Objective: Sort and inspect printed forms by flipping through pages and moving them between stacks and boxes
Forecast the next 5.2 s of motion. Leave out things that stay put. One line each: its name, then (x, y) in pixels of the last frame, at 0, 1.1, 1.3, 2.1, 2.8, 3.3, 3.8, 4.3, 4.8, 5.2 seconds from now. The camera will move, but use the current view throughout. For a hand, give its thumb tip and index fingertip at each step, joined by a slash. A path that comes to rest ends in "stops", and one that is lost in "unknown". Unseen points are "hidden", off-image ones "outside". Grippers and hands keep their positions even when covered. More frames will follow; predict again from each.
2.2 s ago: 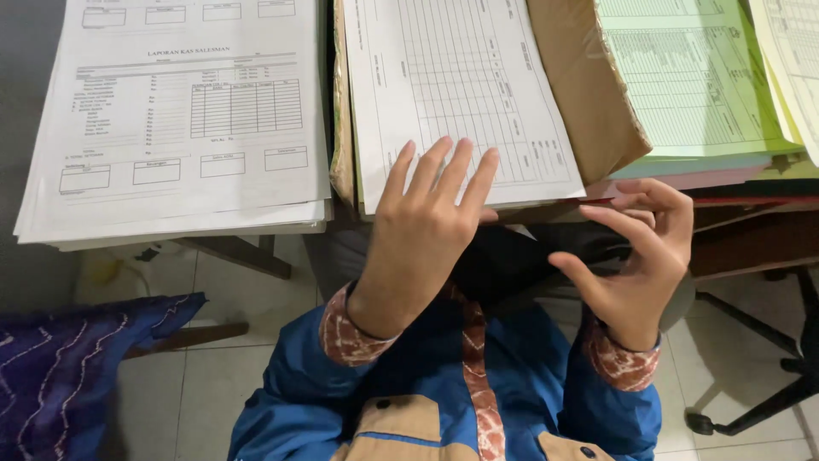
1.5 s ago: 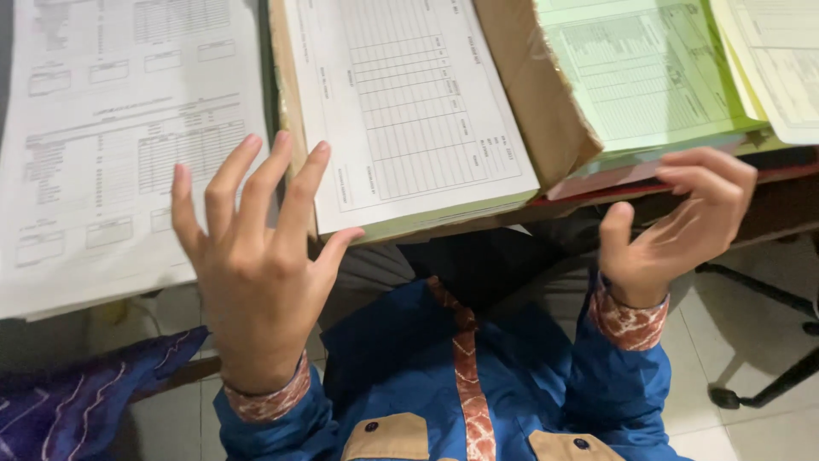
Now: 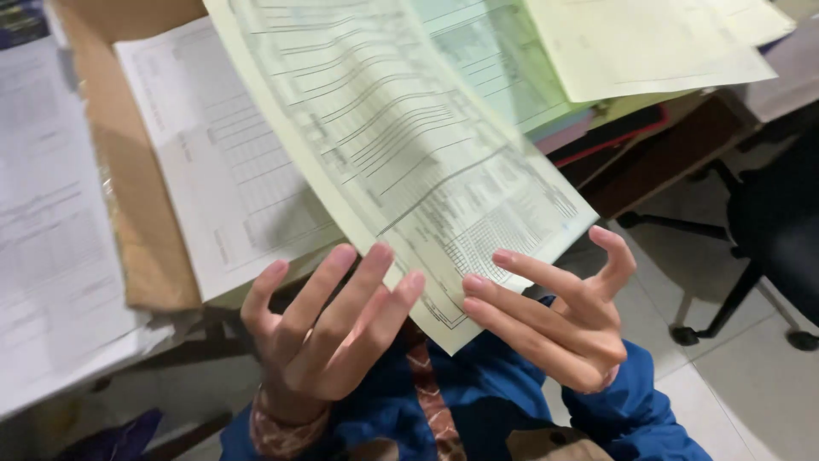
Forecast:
yellow form with dense tables: (390, 134) (239, 156) (250, 140) (249, 147) (249, 147) hidden hidden hidden hidden hidden
green two-panel form: (493, 58) (493, 58) (493, 58) (469, 62) (293, 149) (254, 162) (241, 154) (210, 149) stops
white salesman cash report form: (51, 224) (51, 224) (51, 224) (51, 224) (51, 224) (51, 224) (51, 224) (51, 224) (51, 224) outside
left hand: (399, 272)/(417, 280) (329, 294)/(328, 267) (328, 262)/(324, 240) (333, 284)/(328, 267) (345, 317)/(334, 322) (271, 287)/(270, 306) (263, 267)/(225, 287) (259, 283)/(170, 237) (139, 372)/outside outside
right hand: (498, 313)/(463, 303) (365, 250)/(348, 244) (391, 242)/(376, 242) (521, 166)/(502, 172) (370, 332)/(342, 316) (378, 218)/(350, 198) (373, 258)/(380, 176) (365, 231)/(381, 166) (397, 223)/(390, 132) (458, 186)/(420, 202)

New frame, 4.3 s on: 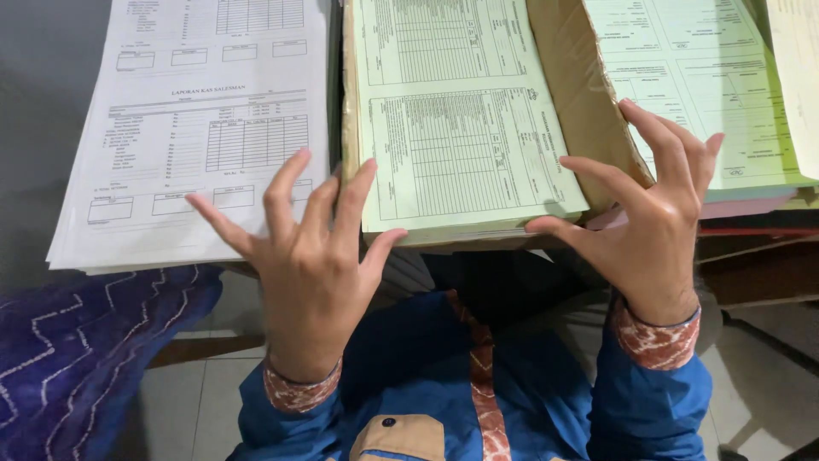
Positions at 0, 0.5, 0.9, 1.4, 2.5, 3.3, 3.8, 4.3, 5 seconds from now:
white salesman cash report form: (205, 96) (205, 96) (210, 131) (332, 153) (404, 110) (408, 111) (408, 111) (408, 111) hidden
yellow ruled ledger form: (797, 77) (797, 77) (797, 77) (797, 77) (797, 77) outside outside (675, 228) (381, 127)
left hand: (406, 232)/(370, 163) (310, 268)/(185, 190) (109, 283)/(125, 282) (446, 326)/(443, 319) (409, 266)/(420, 264) (445, 251)/(441, 241) (456, 260)/(455, 250) outside/(483, 418) (409, 307)/(370, 253)
right hand: (524, 223)/(567, 168) (538, 227)/(578, 138) (594, 214)/(553, 216) (518, 264)/(557, 265) (506, 252)/(510, 248) outside outside/(816, 303) (570, 411)/(532, 368) (459, 265)/(466, 239)

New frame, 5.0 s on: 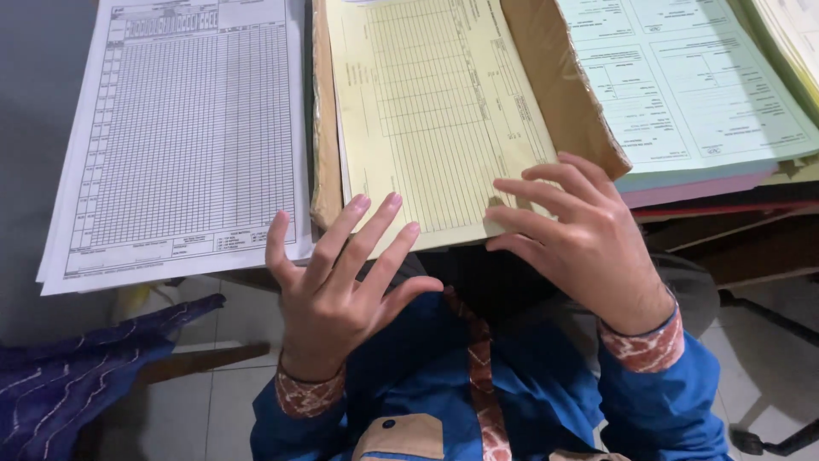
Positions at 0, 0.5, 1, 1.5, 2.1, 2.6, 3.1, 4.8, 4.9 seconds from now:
yellow ruled ledger form: (435, 109) (425, 92) (425, 92) (425, 92) (425, 92) (425, 92) (425, 92) hidden hidden
green four-panel form: (672, 64) (672, 64) (694, 90) (583, 120) (496, 163) (585, 189) (606, 184) (430, 103) (430, 103)
left hand: (448, 275)/(411, 229) (413, 223)/(387, 235) (454, 246)/(429, 243) (529, 256)/(496, 268) (561, 281)/(561, 283) (491, 356)/(502, 365) (450, 214)/(469, 195) (398, 228)/(348, 178) (402, 233)/(343, 179)
right hand: (488, 239)/(494, 215) (647, 192)/(645, 136) (746, 198)/(730, 186) (633, 260)/(628, 272) (596, 287)/(601, 276) (734, 202)/(757, 182) (760, 390)/(795, 374) (507, 224)/(598, 140) (506, 224)/(598, 142)

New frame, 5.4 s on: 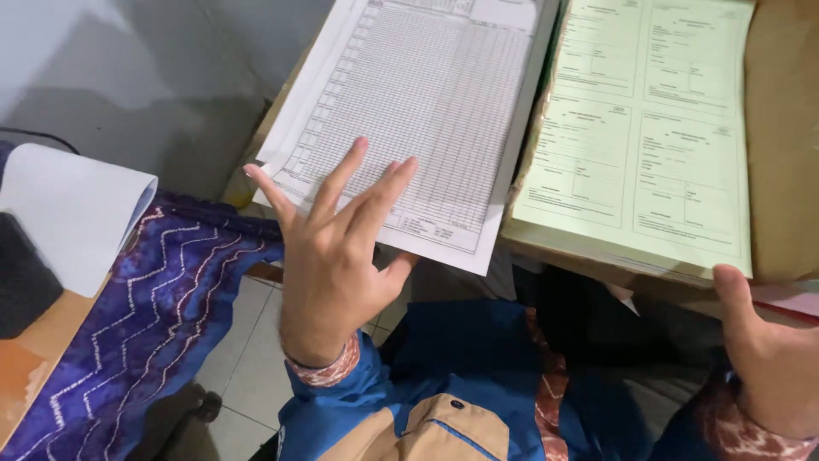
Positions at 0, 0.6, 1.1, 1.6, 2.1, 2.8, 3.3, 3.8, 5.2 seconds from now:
white fine-grid form: (409, 115) (421, 104) (423, 100) (594, 160) (649, 163) (645, 129) stops
yellow form with round emblem: outside outside outside outside outside outside outside hidden (715, 157)
left hand: (415, 237)/(412, 167) (421, 219)/(435, 197) (398, 191)/(408, 191) (599, 286)/(603, 290) (694, 266)/(711, 263) (664, 252)/(672, 242) (702, 261)/(715, 252) (691, 263)/(704, 246) (668, 337)/(691, 305)
right hand: (724, 268)/(773, 279) (761, 265)/outside (773, 265)/outside (808, 276)/outside (757, 309)/outside (771, 304)/outside outside outside (680, 291)/(680, 258)

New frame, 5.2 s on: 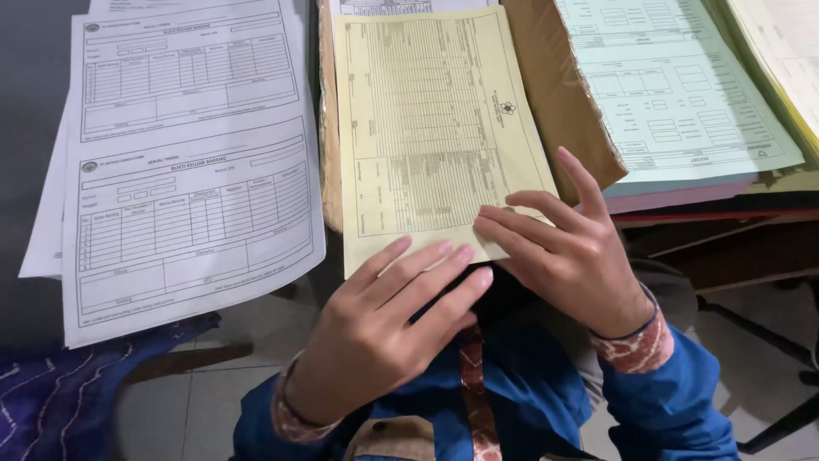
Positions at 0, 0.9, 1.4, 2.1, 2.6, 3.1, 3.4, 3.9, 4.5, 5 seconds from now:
yellow form with round emblem: (435, 138) (410, 112) (410, 112) (410, 112) (410, 112) hidden hidden hidden hidden hidden
white two-panel goods issue form: (192, 147) (205, 155) (221, 148) (155, 158) (434, 137) (418, 126) (416, 102) (396, 111) stops
yellow form with round emblem: (783, 58) (783, 58) (783, 58) (783, 58) (783, 58) (783, 58) (783, 58) (783, 58) outside outside
left hand: (474, 305)/(483, 269) (245, 310)/(228, 244) (227, 298)/(212, 265) (88, 325)/(120, 310) (464, 282)/(477, 260) (472, 269)/(471, 217) (440, 232)/(455, 214) (469, 238)/(475, 216) (481, 237)/(483, 212) (484, 244)/(484, 214)
right hand: (486, 251)/(480, 221) (487, 222)/(495, 183) (486, 232)/(495, 145) (471, 239)/(504, 142) (503, 262)/(516, 209) (495, 250)/(520, 192) (499, 242)/(544, 176) outside outside outside

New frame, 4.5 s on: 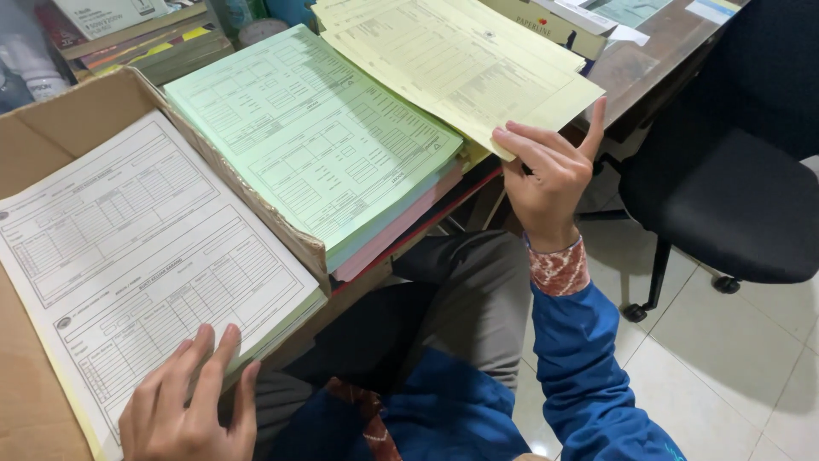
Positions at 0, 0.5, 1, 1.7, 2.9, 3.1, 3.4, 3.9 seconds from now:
yellow form with round emblem: (467, 64) (458, 57) (153, 310) outside (85, 309) stops
left hand: (249, 350)/(233, 330) (253, 354)/(233, 332) (214, 387)/(180, 367) outside (132, 427)/outside (140, 414)/outside (160, 398)/outside (176, 384)/outside
right hand: (504, 135)/(493, 137) (523, 131)/(509, 130) (324, 333)/(312, 340) outside/(121, 451) (237, 342)/(196, 237) (209, 360)/(194, 241) (192, 369)/(184, 251) (208, 360)/(186, 241)

